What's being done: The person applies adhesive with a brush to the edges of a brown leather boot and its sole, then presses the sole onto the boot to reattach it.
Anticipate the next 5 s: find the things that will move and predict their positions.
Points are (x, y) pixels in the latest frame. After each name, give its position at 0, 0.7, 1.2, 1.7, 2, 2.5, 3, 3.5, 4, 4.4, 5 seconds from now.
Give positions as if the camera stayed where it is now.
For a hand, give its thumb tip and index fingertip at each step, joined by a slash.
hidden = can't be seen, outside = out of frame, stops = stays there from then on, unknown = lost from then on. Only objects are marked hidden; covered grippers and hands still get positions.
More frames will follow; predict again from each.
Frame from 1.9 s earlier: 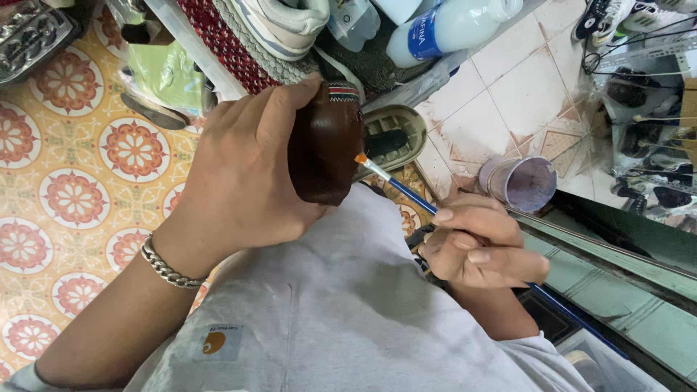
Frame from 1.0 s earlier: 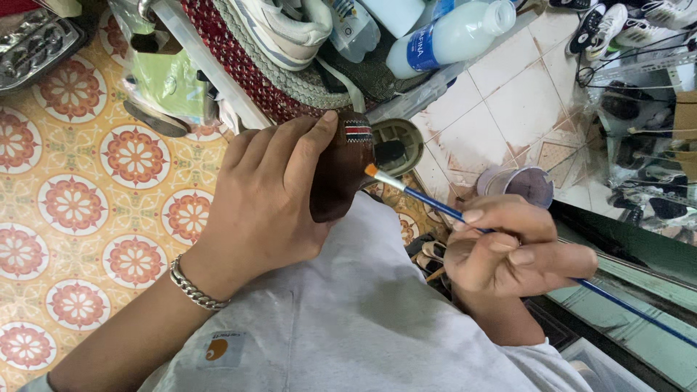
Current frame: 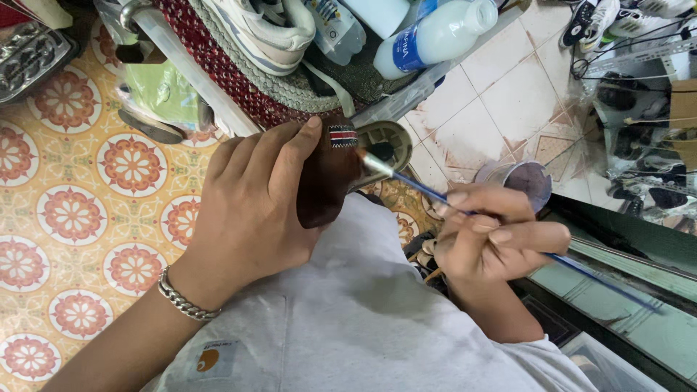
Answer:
left hand: (324, 200)/(316, 125) (315, 215)/(334, 146) (305, 220)/(330, 172) (309, 210)/(336, 174) (312, 202)/(340, 171) (317, 197)/(340, 169) (316, 197)/(338, 169) (311, 198)/(330, 167) (307, 211)/(330, 181) (311, 213)/(332, 188) (306, 218)/(330, 187)
right hand: (485, 212)/(511, 233) (657, 68)/(690, 85) (593, 6)/outside (663, 27)/(679, 35) (609, 129)/(627, 130) (524, 226)/(556, 235) (506, 212)/(541, 232) (518, 200)/(548, 219) (529, 214)/(549, 212) (515, 185)/(541, 197) (513, 181)/(538, 190)

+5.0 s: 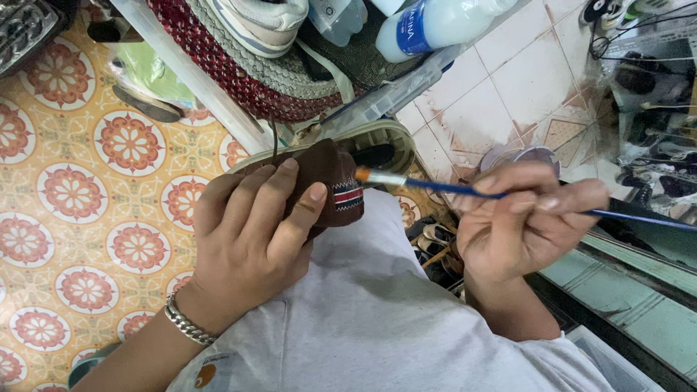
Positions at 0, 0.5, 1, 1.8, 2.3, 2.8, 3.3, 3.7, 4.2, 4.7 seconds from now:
left hand: (293, 221)/(317, 190) (293, 221)/(317, 194) (307, 267)/(311, 276) (330, 277)/(321, 280) (349, 277)/(339, 273) (363, 272)/(337, 269) (359, 272)/(338, 266) (352, 273)/(341, 265) stops
right hand: (521, 191)/(548, 202) (521, 192)/(543, 201) outside outside outside (575, 215)/(585, 223) (561, 240)/(571, 244) (537, 211)/(562, 223) (567, 243)/(577, 244) (530, 256)/(602, 260)

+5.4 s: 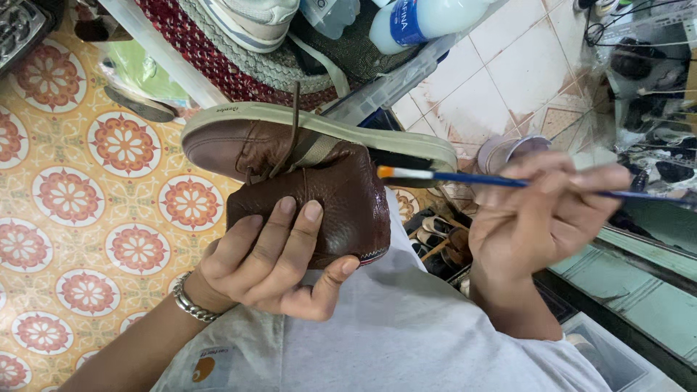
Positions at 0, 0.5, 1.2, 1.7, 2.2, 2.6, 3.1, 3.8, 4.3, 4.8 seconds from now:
left hand: (349, 268)/(338, 259) (347, 269)/(338, 261) (346, 270)/(336, 262) (376, 260)/(395, 241) (360, 223)/(404, 233) (310, 173)/(358, 154) (324, 164)/(345, 150) (319, 167)/(330, 167) (317, 167)/(329, 167) (320, 167)/(324, 171)
right hand: (552, 179)/(575, 182) (558, 175)/(575, 183) (593, 250)/(592, 239) (619, 203)/(606, 188) (426, 149)/(413, 141) (430, 157)/(420, 143) (430, 149)/(423, 141) (364, 134)/(373, 131) (376, 119)/(410, 138) (378, 118)/(405, 139)

